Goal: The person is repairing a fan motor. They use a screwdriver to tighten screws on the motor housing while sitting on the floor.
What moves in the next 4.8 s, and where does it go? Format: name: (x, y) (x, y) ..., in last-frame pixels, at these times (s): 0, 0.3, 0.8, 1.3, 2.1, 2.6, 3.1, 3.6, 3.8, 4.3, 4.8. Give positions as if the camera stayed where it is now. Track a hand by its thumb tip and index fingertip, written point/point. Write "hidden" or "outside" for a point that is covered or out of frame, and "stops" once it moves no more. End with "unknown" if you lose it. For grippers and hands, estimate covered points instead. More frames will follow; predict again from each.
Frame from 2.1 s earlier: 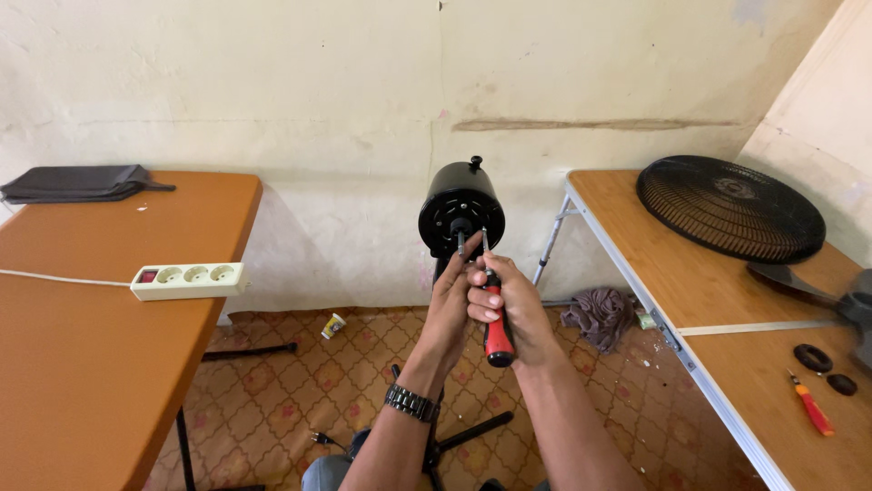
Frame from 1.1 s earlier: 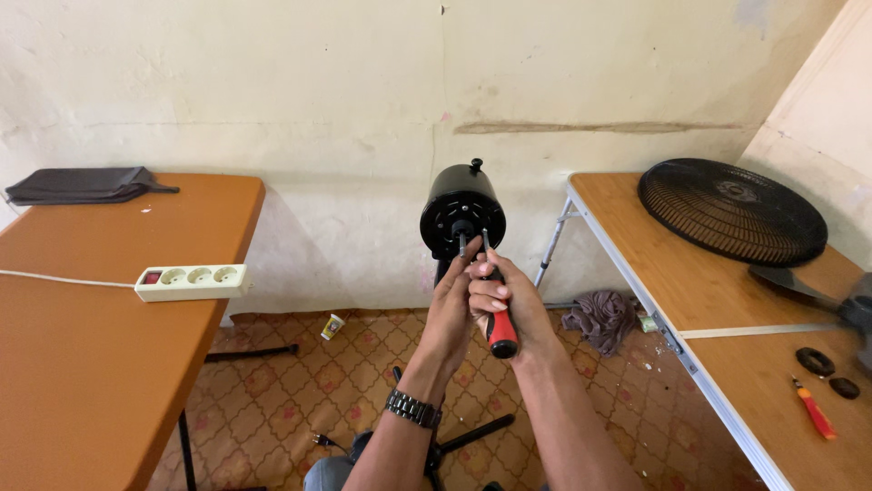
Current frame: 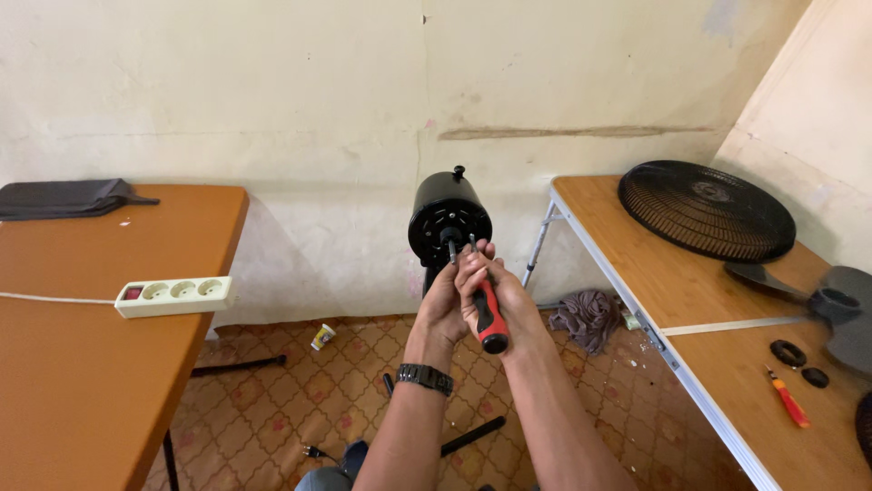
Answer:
red and black screwdriver: (485, 297) (485, 302) (488, 307) (488, 307) (501, 300) stops
left hand: (472, 256)/(481, 245) (460, 249)/(477, 247) (466, 252)/(480, 252) (462, 252)/(474, 253) (474, 260)/(488, 260) (420, 285)/(433, 286) (457, 214)/(460, 190) (454, 212)/(456, 194) (455, 210)/(457, 194) (453, 212)/(456, 194) (447, 208)/(454, 194)
right hand: (478, 251)/(469, 249) (485, 257)/(477, 249) (488, 305)/(499, 295) (479, 337)/(507, 314) (497, 333)/(527, 309) (500, 330)/(521, 313) (493, 328)/(511, 313) (500, 326)/(527, 308) (496, 323)/(521, 310) (502, 313)/(535, 301) (499, 334)/(529, 317)

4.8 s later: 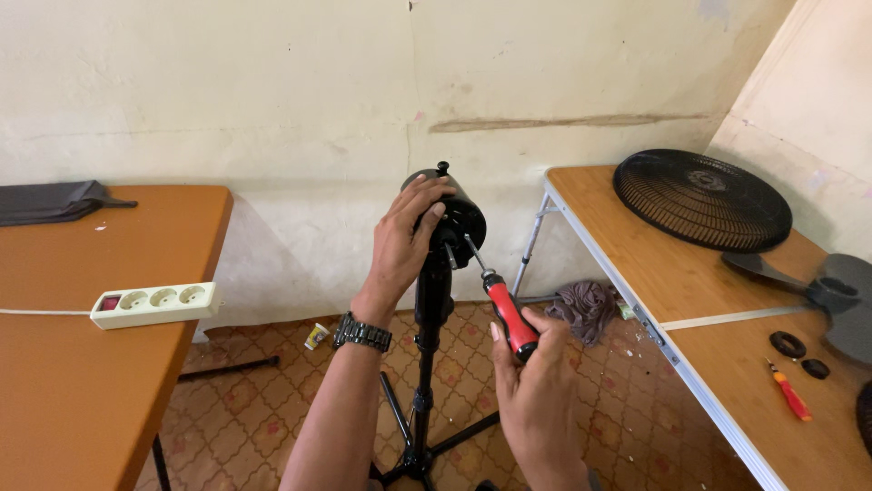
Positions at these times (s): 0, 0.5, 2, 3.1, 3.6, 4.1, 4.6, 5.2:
right hand: (498, 333)/(528, 314) (499, 322)/(524, 310) (485, 326)/(482, 306) (484, 320)/(503, 305) (486, 329)/(497, 307) (494, 319)/(511, 301) (484, 334)/(489, 317) (482, 330)/(515, 325)

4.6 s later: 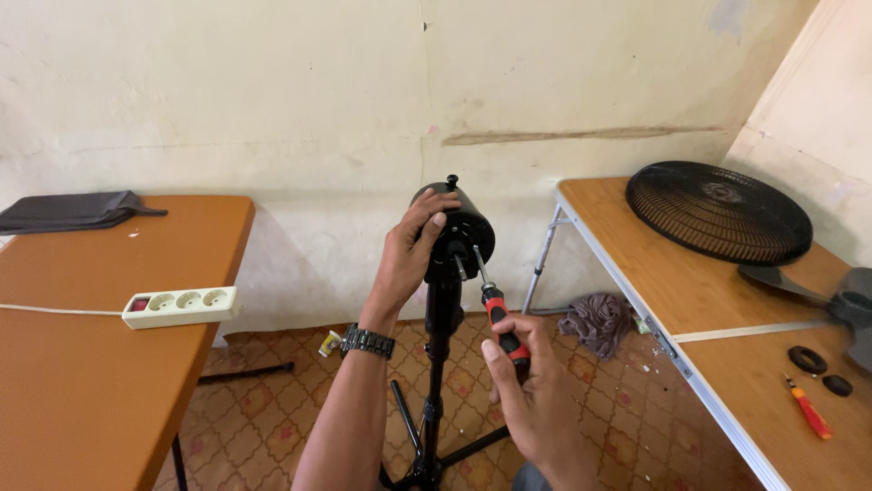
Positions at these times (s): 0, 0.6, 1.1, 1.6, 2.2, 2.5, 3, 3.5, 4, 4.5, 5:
left hand: (442, 213)/(456, 205) (443, 213)/(457, 204) (443, 215)/(457, 206) (444, 215)/(458, 205) (446, 216)/(460, 205) (431, 216)/(437, 198) (482, 294)/(523, 297) (469, 292)/(472, 272) (492, 316)/(505, 293) (493, 317)/(506, 290) (498, 325)/(505, 299)
right hand: (491, 346)/(497, 329) (489, 342)/(523, 337) (498, 330)/(506, 313) (489, 346)/(497, 320) (500, 332)/(529, 349) (495, 332)/(532, 347) (486, 330)/(526, 341) (492, 336)/(530, 338) (485, 354)/(525, 335) (506, 373)/(506, 336) (497, 370)/(525, 341)

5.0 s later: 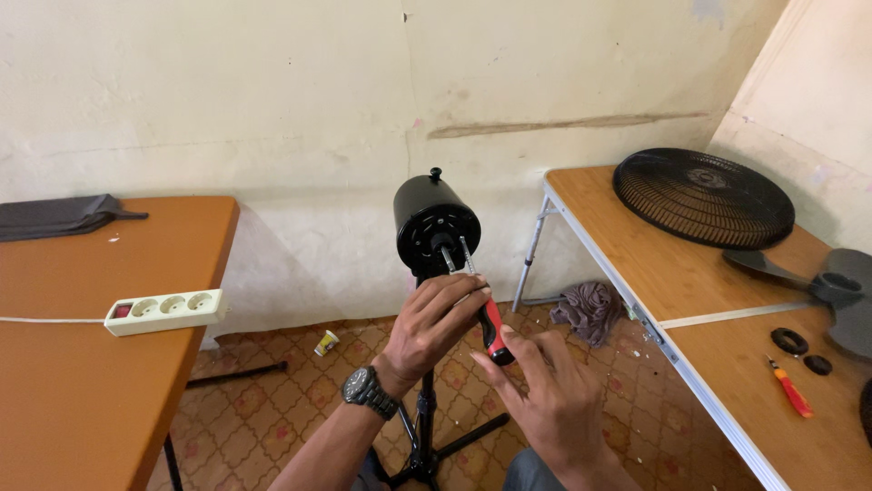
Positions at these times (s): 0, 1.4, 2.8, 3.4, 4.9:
right hand: (481, 360)/(508, 330) (474, 347)/(514, 332) (488, 353)/(485, 323) (480, 338)/(506, 312) (484, 347)/(509, 316)

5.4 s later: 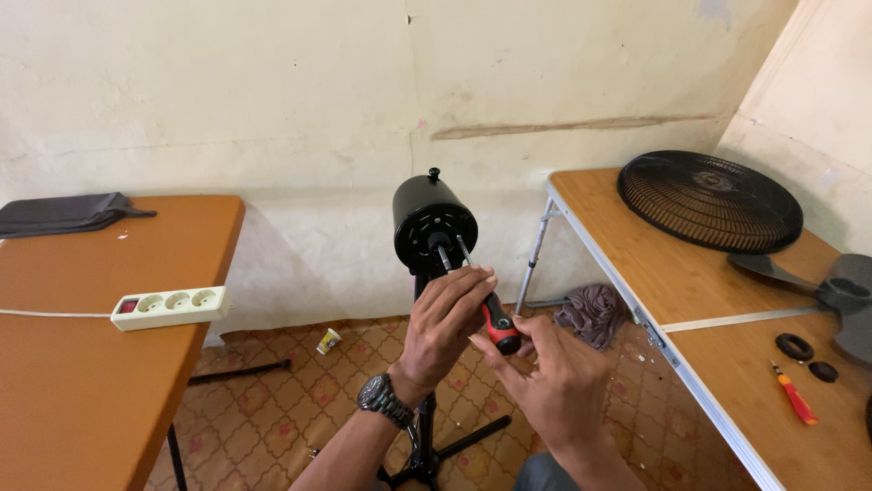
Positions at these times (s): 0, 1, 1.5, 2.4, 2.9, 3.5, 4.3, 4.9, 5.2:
right hand: (479, 341)/(518, 326) (469, 366)/(503, 309) (487, 350)/(502, 314) (487, 330)/(511, 306) (471, 356)/(514, 296) (494, 348)/(514, 317) (492, 329)/(514, 299) (487, 344)/(508, 314) (484, 345)/(513, 327)

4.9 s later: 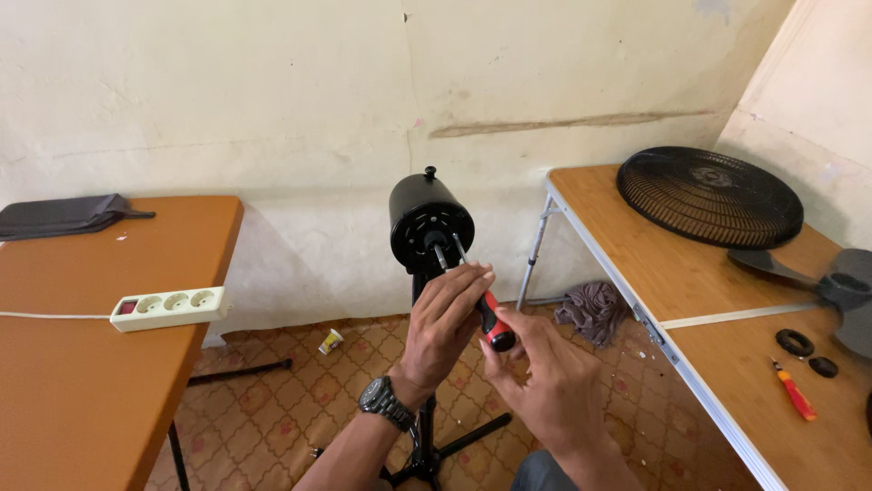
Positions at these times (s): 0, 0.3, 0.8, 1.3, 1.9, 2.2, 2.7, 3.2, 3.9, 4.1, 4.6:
left hand: (473, 307)/(489, 273) (479, 304)/(489, 272) (484, 305)/(493, 274) (479, 311)/(493, 276) (476, 306)/(490, 273) (477, 305)/(491, 273) (483, 310)/(493, 278) (484, 312)/(496, 281) (488, 297)/(490, 260) (490, 297)/(492, 260) (465, 274)/(474, 249)
right hand: (484, 343)/(505, 312) (481, 343)/(510, 325) (481, 336)/(521, 357) (472, 354)/(524, 307) (489, 349)/(513, 323) (487, 349)/(512, 325) (486, 346)/(517, 321) (483, 340)/(508, 318) (491, 334)/(510, 310) (497, 332)/(521, 310) (482, 330)/(506, 309)

